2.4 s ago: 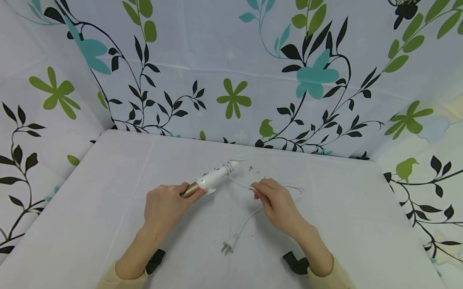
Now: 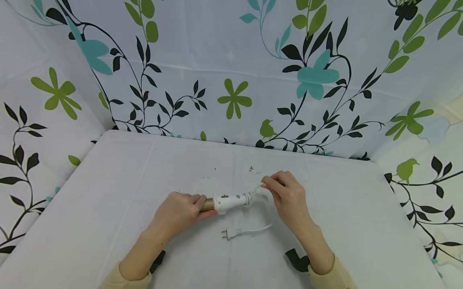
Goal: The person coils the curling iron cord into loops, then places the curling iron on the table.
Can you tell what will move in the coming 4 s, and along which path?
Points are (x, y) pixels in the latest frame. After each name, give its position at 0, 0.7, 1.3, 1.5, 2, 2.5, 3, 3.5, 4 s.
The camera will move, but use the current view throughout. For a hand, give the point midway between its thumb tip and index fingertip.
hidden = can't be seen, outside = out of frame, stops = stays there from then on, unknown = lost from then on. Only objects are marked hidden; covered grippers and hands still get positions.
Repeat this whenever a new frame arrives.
white and gold curling iron with cord: (224, 202) (229, 211) (231, 213) (232, 215) (234, 217) (233, 211) (233, 202) (232, 201) (226, 187)
left hand: (203, 209) (209, 214) (213, 215) (213, 218) (213, 222) (215, 219) (216, 211) (215, 209) (211, 200)
right hand: (258, 183) (255, 185) (259, 184) (260, 185) (259, 187) (260, 188) (259, 187) (257, 189) (252, 191)

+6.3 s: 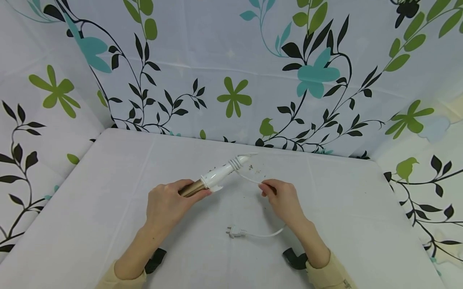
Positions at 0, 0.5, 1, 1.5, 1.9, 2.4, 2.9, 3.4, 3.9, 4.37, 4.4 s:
white and gold curling iron with cord: (213, 177) (210, 175) (207, 174) (206, 174) (206, 177) (209, 182) (213, 188) (218, 197) (225, 208) (230, 219) (231, 220)
left hand: (198, 190) (195, 189) (193, 188) (190, 189) (191, 190) (194, 195) (195, 206) (197, 211) (201, 219) (207, 227) (207, 228)
right hand: (256, 187) (250, 193) (250, 193) (252, 195) (254, 190) (255, 190) (256, 187) (256, 187) (257, 185) (256, 191) (256, 192)

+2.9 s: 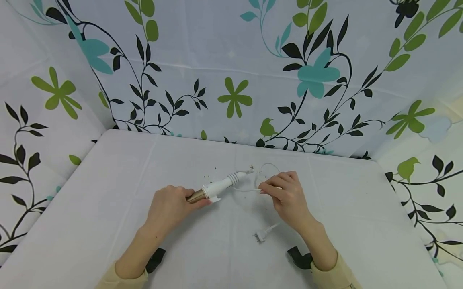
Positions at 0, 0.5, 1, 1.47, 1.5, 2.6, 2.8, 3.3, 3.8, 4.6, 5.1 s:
white and gold curling iron with cord: (214, 189) (219, 197) (226, 208) (231, 220) (232, 220) (238, 223) (237, 222) (235, 208) (231, 198) (226, 185) (221, 179)
left hand: (196, 206) (198, 212) (202, 219) (208, 227) (208, 229) (219, 230) (218, 229) (217, 219) (215, 210) (212, 199) (207, 194)
right hand: (256, 187) (257, 187) (258, 185) (257, 191) (257, 192) (259, 191) (260, 191) (261, 184) (265, 180) (256, 190) (252, 196)

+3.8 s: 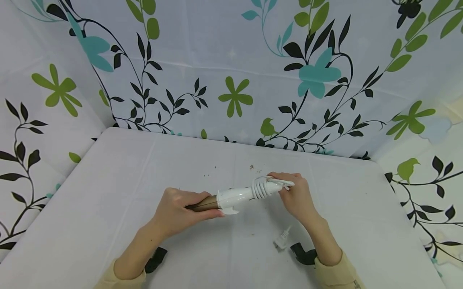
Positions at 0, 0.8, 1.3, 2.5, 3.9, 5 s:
white and gold curling iron with cord: (231, 197) (227, 184) (221, 178) (213, 172) (205, 170) (221, 196)
left hand: (215, 209) (212, 198) (207, 193) (201, 186) (189, 190) (198, 211)
right hand: (265, 179) (256, 190) (252, 195) (258, 185) (255, 193) (267, 186)

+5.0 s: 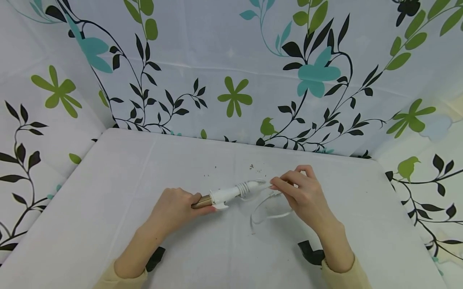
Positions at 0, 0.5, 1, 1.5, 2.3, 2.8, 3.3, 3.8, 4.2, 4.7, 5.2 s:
white and gold curling iron with cord: (221, 196) (206, 174) (197, 168) (209, 181) (230, 213) (241, 232) (250, 240) (243, 222) (239, 208) (226, 184) (236, 199)
left hand: (198, 211) (186, 198) (180, 194) (189, 201) (206, 223) (214, 238) (221, 246) (220, 235) (220, 222) (213, 200) (220, 212)
right hand: (267, 186) (261, 192) (267, 194) (280, 175) (280, 171) (272, 177) (263, 185) (263, 184) (265, 182) (263, 183) (262, 189)

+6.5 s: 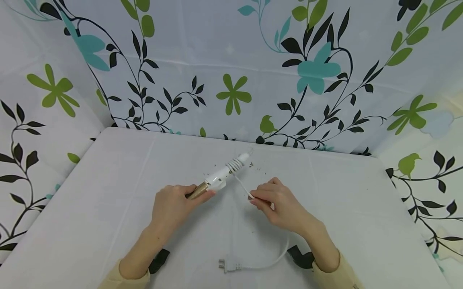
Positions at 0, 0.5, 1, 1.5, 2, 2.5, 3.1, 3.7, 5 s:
white and gold curling iron with cord: (217, 177) (224, 189) (228, 202) (233, 211) (237, 216) (241, 221) (239, 206) (227, 183) (206, 166)
left hand: (204, 193) (205, 207) (206, 215) (210, 220) (211, 227) (214, 233) (219, 222) (211, 202) (193, 189)
right hand: (246, 201) (247, 202) (250, 195) (259, 188) stops

